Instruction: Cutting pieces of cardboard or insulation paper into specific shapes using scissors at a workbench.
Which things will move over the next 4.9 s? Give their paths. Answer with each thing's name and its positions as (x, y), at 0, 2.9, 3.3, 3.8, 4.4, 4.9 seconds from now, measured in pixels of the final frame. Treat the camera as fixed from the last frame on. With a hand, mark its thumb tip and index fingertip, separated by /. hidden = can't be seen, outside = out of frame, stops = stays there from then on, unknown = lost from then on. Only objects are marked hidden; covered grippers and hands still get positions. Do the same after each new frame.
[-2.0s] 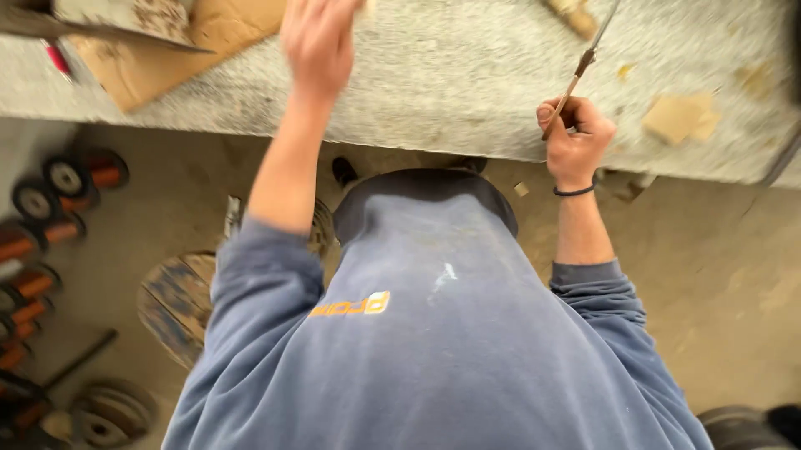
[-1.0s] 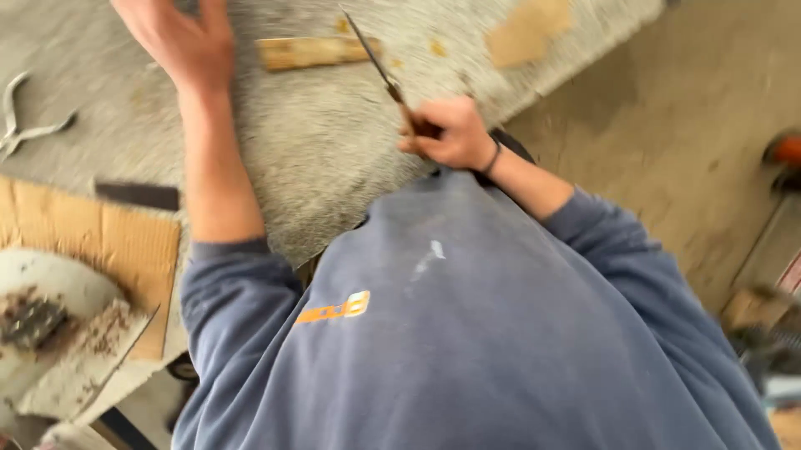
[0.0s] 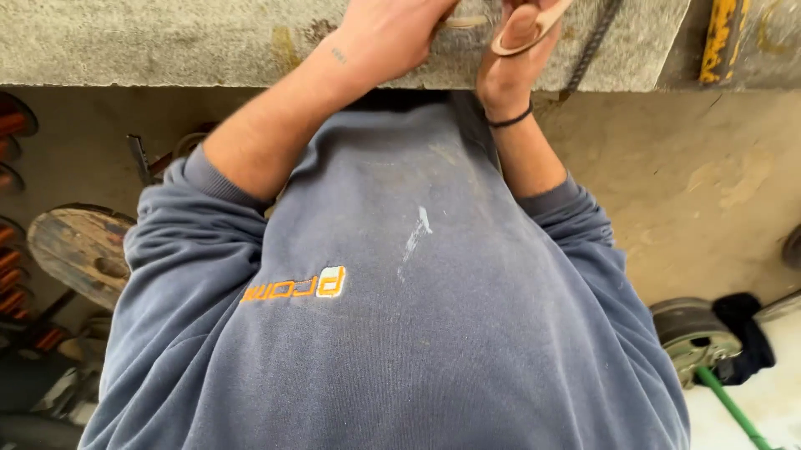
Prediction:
metal scissors with brass handles: (536, 27) outside outside (408, 19) stops
brown cardboard piece: (456, 21) hidden outside outside outside outside
left hand: (433, 34)/(454, 8) outside (361, 9)/outside outside outside outside
right hand: (530, 18)/(507, 2) outside outside (402, 106)/(408, 66) (394, 120)/(401, 71) (395, 121)/(402, 70)

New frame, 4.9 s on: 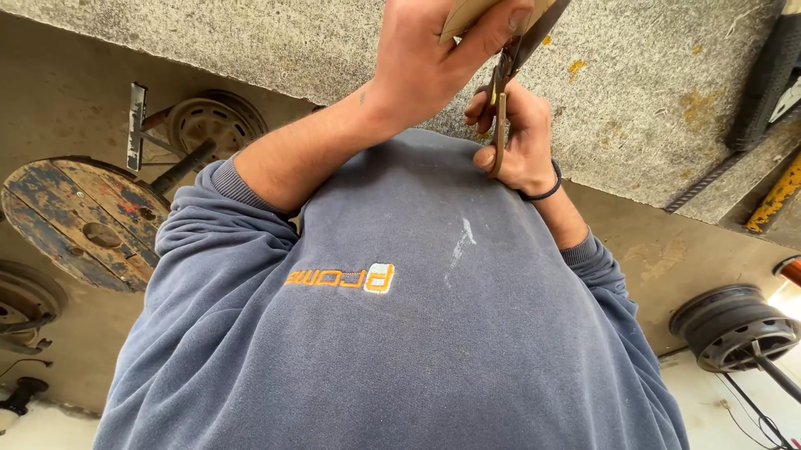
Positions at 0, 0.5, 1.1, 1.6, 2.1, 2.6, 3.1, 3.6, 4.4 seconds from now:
metal scissors with brass handles: (504, 66) (501, 67) (501, 64) (499, 62) (491, 65) (490, 62) (493, 60) (487, 59) (486, 60)
brown cardboard piece: (478, 13) (474, 10) (470, 6) outside (487, 7) outside outside outside outside
left hand: (516, 8)/(515, 1) (513, 8)/outside (512, 4)/outside outside outside/(489, 7) outside/(484, 3) outside outside outside
right hand: (475, 157)/(474, 108) (476, 158)/(473, 108) (471, 152)/(475, 115) (470, 150)/(477, 116) (469, 149)/(477, 121) (471, 150)/(477, 120) (468, 148)/(476, 121) (469, 145)/(478, 119) (470, 140)/(480, 118)

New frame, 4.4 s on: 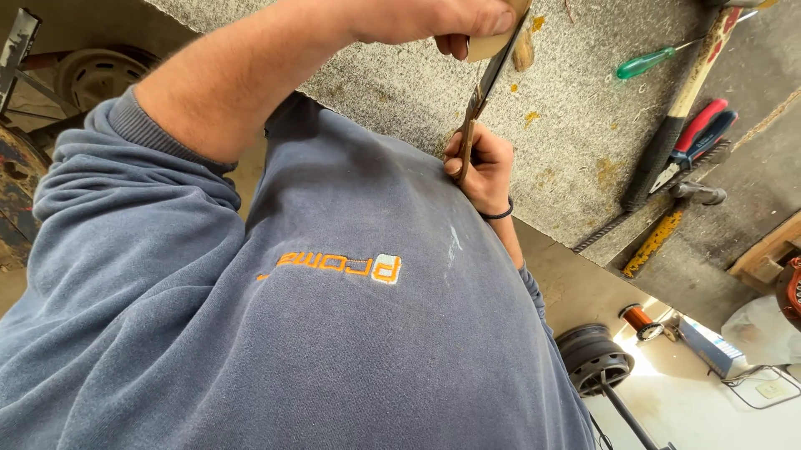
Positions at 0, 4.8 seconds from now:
brown cardboard piece: (496, 31) outside
left hand: (510, 22)/(499, 35) (485, 3)/(480, 22)

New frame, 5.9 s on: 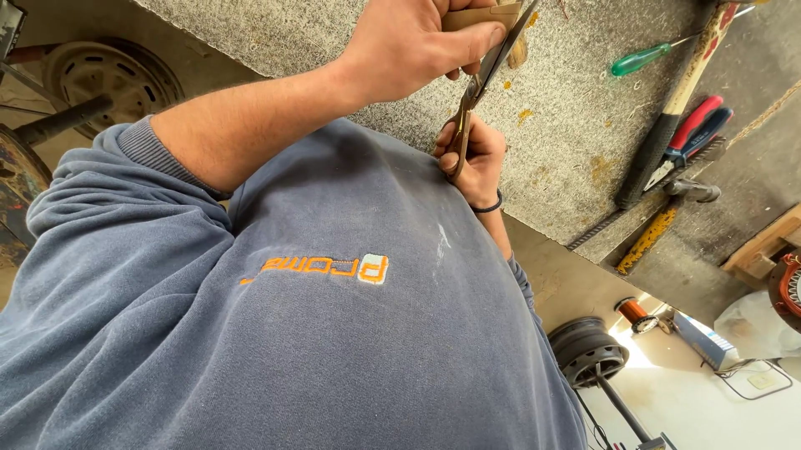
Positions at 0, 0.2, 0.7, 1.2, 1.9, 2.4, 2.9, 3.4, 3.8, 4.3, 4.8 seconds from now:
metal scissors with brass handles: (473, 91) (472, 93) (516, 85) (528, 72) (468, 92) stops
brown cardboard piece: (486, 18) (486, 21) (450, 77) (466, 105) (476, 39) stops
left hand: (499, 32)/(497, 34) (498, 35)/(492, 42) (463, 84)/(458, 78) (461, 130)/(459, 103) (476, 53)/(472, 58) (476, 52)/(470, 55) (478, 56)/(474, 55) (478, 52)/(474, 51) (478, 55)/(476, 53) stops
right hand: (445, 160)/(445, 140) (443, 159)/(444, 140) (464, 136)/(466, 121) (471, 122)/(473, 114) (443, 169)/(440, 146) (442, 167)/(441, 145) (445, 171)/(441, 147) (442, 169)/(440, 147) (442, 165)/(440, 147) (454, 170)/(441, 146) (454, 170)/(441, 147)

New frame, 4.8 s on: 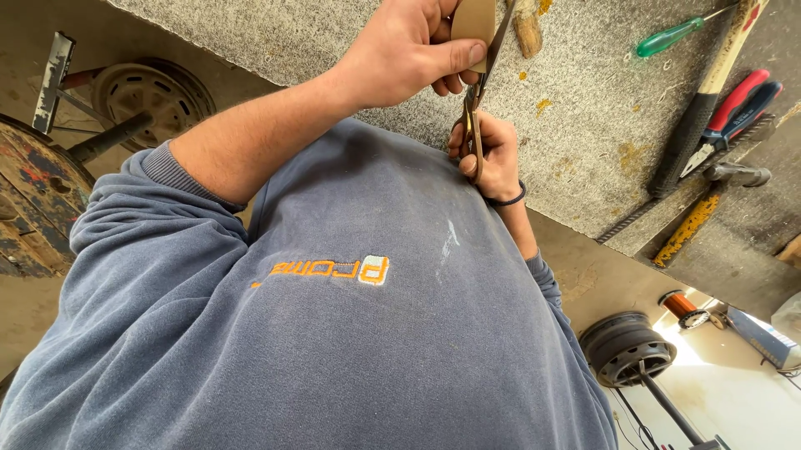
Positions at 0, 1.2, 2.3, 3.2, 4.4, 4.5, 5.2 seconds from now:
metal scissors with brass handles: (476, 89) (480, 87) (486, 79) (520, 76) (511, 82) (512, 82) (526, 94)
brown cardboard piece: (473, 27) (475, 31) (485, 48) (374, 41) (371, 20) stops
left hand: (481, 48)/(477, 45) (479, 34)/(481, 55) (487, 51)/(489, 76) (391, 55)/(349, 40) unknown
right hand: (468, 165)/(456, 142) (474, 164)/(456, 143) (472, 158)/(456, 134) (499, 150)/(482, 125) (475, 141)/(472, 123) (472, 137)/(472, 120) (499, 101)/(500, 96)

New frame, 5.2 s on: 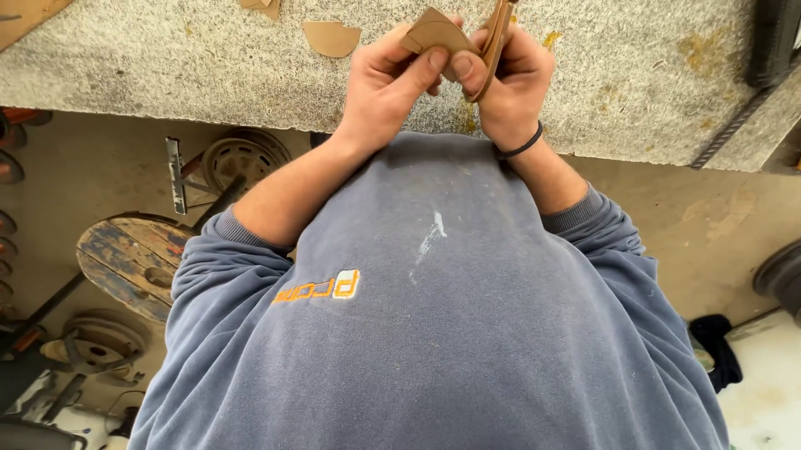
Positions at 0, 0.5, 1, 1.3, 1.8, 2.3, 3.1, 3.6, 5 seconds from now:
metal scissors with brass handles: (498, 27) (440, 52) (442, 41) (441, 39) (444, 37) (445, 33) (439, 35) stops
brown cardboard piece with traced outline: (436, 35) outside outside outside outside outside outside outside outside
left hand: (437, 56)/(452, 28) outside (410, 1)/outside outside outside outside outside outside outside
right hand: (467, 53)/(474, 44) (427, 125)/(436, 95) (432, 128)/(433, 87) (433, 127)/(431, 86) (435, 124)/(435, 83) (435, 119)/(441, 88) (429, 122)/(440, 96) (428, 123)/(443, 99) (436, 113)/(453, 98)

